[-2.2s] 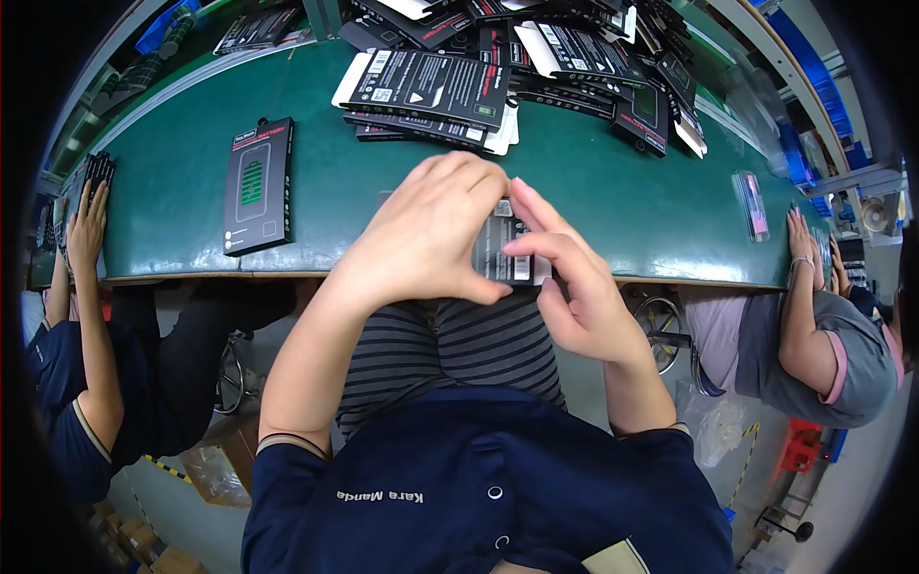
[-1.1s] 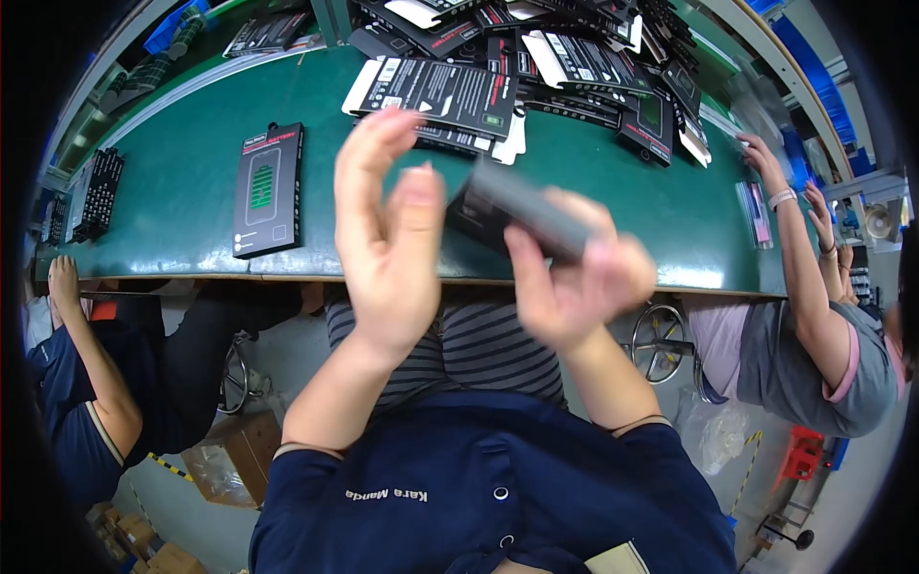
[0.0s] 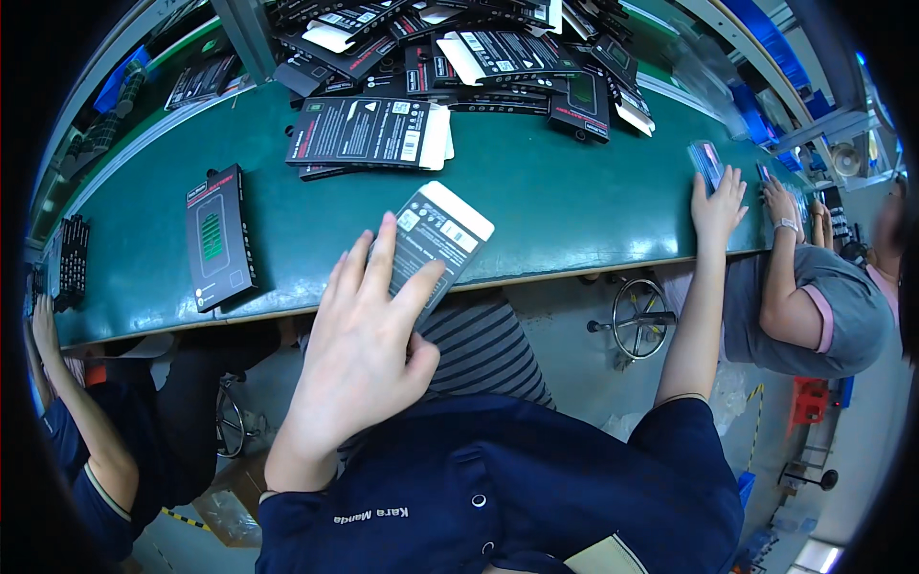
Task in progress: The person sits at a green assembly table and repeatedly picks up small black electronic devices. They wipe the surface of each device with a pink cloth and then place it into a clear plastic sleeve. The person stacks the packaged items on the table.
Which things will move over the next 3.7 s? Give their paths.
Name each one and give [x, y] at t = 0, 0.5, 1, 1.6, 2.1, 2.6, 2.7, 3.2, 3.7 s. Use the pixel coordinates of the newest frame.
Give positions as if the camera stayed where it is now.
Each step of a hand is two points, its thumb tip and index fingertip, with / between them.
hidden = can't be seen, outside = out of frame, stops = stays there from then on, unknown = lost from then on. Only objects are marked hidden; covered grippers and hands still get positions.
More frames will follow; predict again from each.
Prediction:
black battery box: [419, 258] [425, 244] [416, 252] [348, 223] [387, 218] [204, 244] [211, 238] [207, 246] [207, 246]
black battery box: [368, 132] [368, 132] [368, 132] [368, 132] [368, 132] [368, 132] [368, 132] [369, 135] [439, 239]
clear packet with pink and blue contents: [707, 164] [564, 224] hidden hidden hidden hidden hidden hidden hidden
clear packet with pink and blue contents: hidden hidden hidden [689, 165] [689, 165] [689, 165] [689, 165] [689, 165] [626, 194]
left hand: [411, 326]/[422, 257] [448, 284]/[440, 203] [443, 281]/[433, 189] [376, 177]/[330, 163] [406, 195]/[360, 196] [204, 239]/[167, 212] [212, 235]/[183, 211] [364, 159]/[383, 101] [462, 279]/[456, 211]
right hand: [694, 171]/[721, 164] [567, 254]/[590, 239] [510, 273]/[462, 245] [445, 188]/[441, 157] [421, 236]/[478, 185] [383, 244]/[390, 209] [402, 224]/[406, 179] [638, 167]/[647, 153] [630, 208]/[647, 201]

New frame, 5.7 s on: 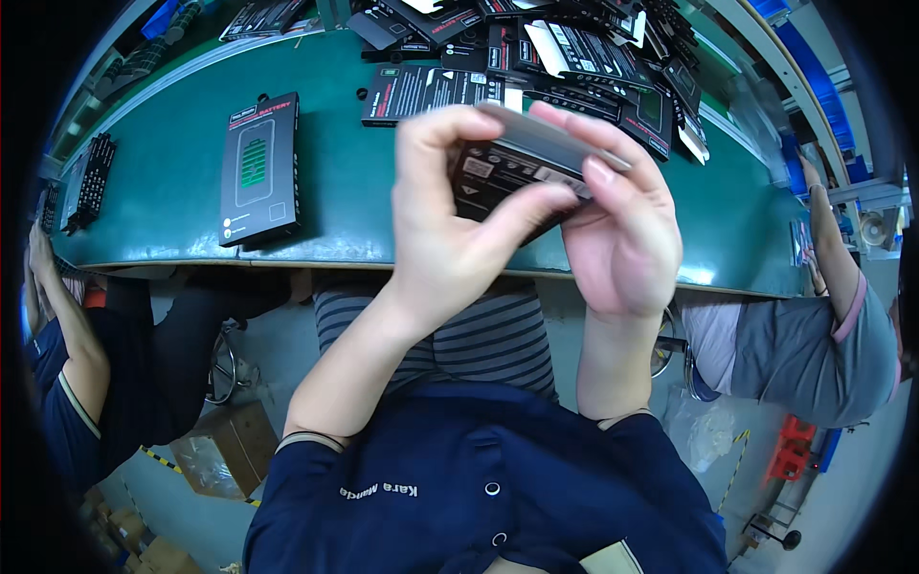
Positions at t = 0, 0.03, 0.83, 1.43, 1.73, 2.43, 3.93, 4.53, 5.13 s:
black battery box: hidden hidden hidden hidden [274, 162] [288, 157] [282, 155] [200, 143] [183, 139]
black battery box: hidden hidden hidden [291, 165] [291, 165] [297, 161] [290, 159] [207, 147] [190, 141]
black battery box: [260, 169] [260, 169] [260, 169] [260, 169] [257, 157] [281, 151] [275, 150] [192, 141] [173, 138]
black battery box: [524, 172] [518, 172] [531, 196] [245, 159] [225, 157] [242, 153] [238, 151] [170, 137] [151, 138]
black battery box: [434, 93] [434, 93] [434, 93] [434, 93] [434, 93] [434, 93] [434, 93] [434, 93] [448, 132]
left hand: [564, 208]/[487, 118] [548, 188]/[478, 115] [460, 152]/[443, 111] [272, 184]/[211, 159] [261, 195]/[215, 175] [270, 205]/[239, 184] [283, 201]/[235, 172] [197, 170]/[161, 148] [389, 208]/[388, 138]
right hand: [604, 167]/[560, 112] [592, 171]/[559, 123] [502, 220]/[584, 218] [461, 246]/[474, 229] stops

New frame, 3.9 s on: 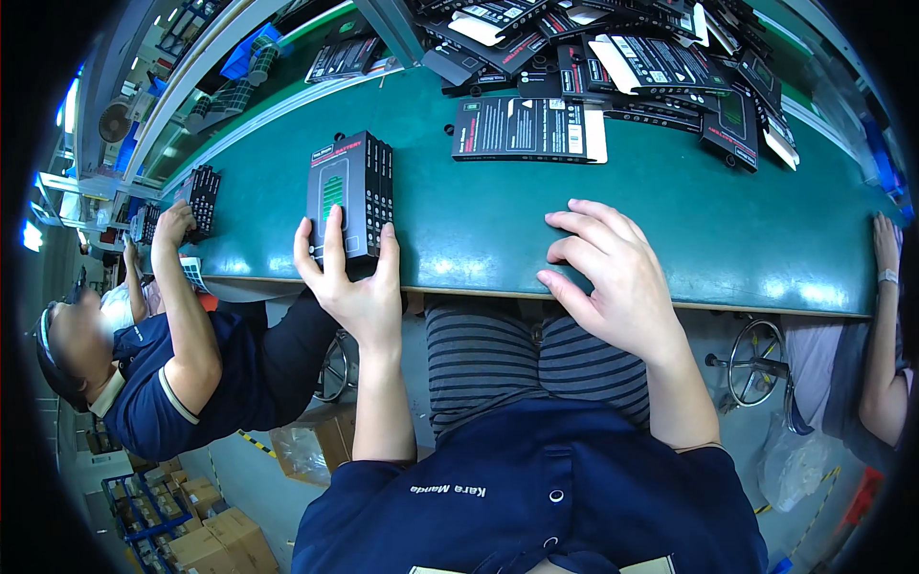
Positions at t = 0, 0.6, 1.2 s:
black battery box: [379, 194] [303, 180] [283, 181]
black battery box: [388, 197] [310, 182] [291, 183]
black battery box: [370, 192] [294, 179] [274, 181]
black battery box: [336, 194] [272, 176] [252, 182]
black battery box: [527, 131] [527, 131] [531, 169]
left hand: [386, 232]/[338, 208] [304, 202]/[265, 184] [488, 237]/[478, 171]

